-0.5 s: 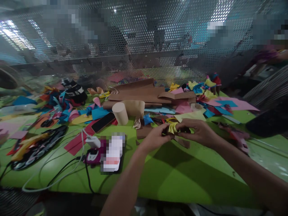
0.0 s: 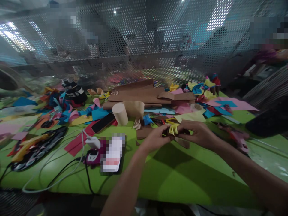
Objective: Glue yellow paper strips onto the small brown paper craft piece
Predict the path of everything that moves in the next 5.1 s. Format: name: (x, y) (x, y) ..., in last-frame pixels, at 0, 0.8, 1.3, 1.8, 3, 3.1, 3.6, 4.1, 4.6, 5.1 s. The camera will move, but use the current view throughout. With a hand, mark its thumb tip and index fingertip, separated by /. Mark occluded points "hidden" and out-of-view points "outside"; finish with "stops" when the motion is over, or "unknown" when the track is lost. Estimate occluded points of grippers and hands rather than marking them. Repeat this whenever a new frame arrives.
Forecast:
left hand: (176, 139)/(178, 128) (171, 137)/(173, 125) (173, 139)/(174, 128) (176, 140)/(177, 129) (175, 138)/(176, 127) stops
right hand: (176, 134)/(178, 135) (176, 131)/(174, 133) (179, 130)/(176, 133) (180, 133)/(176, 137) (178, 134)/(177, 132) (179, 134)/(177, 130) (178, 133)/(173, 132) (177, 132)/(174, 133) (178, 132)/(174, 135) (177, 134)/(174, 136)

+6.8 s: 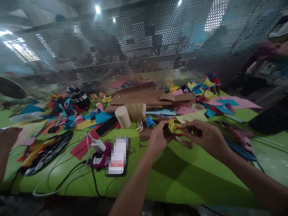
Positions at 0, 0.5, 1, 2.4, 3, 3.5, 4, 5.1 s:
small brown paper craft piece with yellow strips: (171, 128) (169, 129) (171, 129) (173, 130) (176, 132) stops
left hand: (177, 135)/(172, 124) (180, 134)/(172, 126) (180, 136)/(174, 126) (175, 138)/(175, 126) (176, 140)/(179, 127) (181, 142)/(180, 130) (181, 140)/(179, 129) (179, 138)/(181, 131)
right hand: (182, 131)/(181, 130) (189, 131)/(188, 136) (184, 131)/(184, 131) (183, 134)/(181, 135) (183, 135)/(180, 136) stops

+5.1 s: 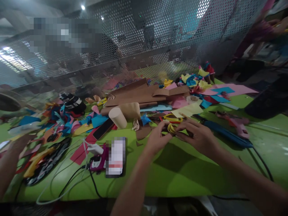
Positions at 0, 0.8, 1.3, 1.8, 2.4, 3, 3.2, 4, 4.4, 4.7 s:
small brown paper craft piece with yellow strips: (170, 128) (169, 129) (169, 129) (169, 128) (168, 127) (167, 124) (167, 124) stops
pink hot glue gun: (238, 123) (238, 123) (238, 123) (238, 123) (238, 123) (238, 123) (238, 123) (260, 116) (231, 126) (206, 128)
left hand: (175, 134)/(176, 126) (168, 134)/(174, 123) (169, 133)/(174, 123) (169, 132)/(174, 122) (168, 130)/(173, 120) (167, 127)/(169, 115) (166, 127)/(169, 115) stops
right hand: (177, 131)/(176, 133) (179, 134)/(173, 135) (179, 134)/(174, 134) (179, 133)/(173, 133) (179, 133)/(170, 130) (221, 129)/(223, 126) (221, 131)/(221, 127) (249, 124)/(254, 123) (220, 132)/(216, 136) (203, 134)/(198, 137)

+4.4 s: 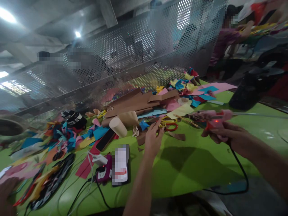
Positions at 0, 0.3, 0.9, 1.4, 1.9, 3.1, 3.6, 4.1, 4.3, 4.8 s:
pink hot glue gun: (216, 120) (196, 124) (189, 124) (188, 123) (190, 123) hidden (190, 125) (195, 122) (204, 119) (223, 112)
right hand: (208, 127)/(207, 131) (192, 130)/(192, 134) (185, 130)/(188, 137) (184, 130)/(187, 138) (185, 130)/(191, 137) unknown

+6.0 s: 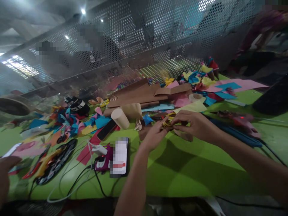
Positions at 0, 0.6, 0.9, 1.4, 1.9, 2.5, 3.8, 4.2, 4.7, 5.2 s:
right hand: (174, 125)/(172, 127) (174, 126)/(175, 130) (175, 126)/(176, 130) (176, 127)/(176, 131) (176, 127)/(176, 130) (177, 125)/(179, 129) stops

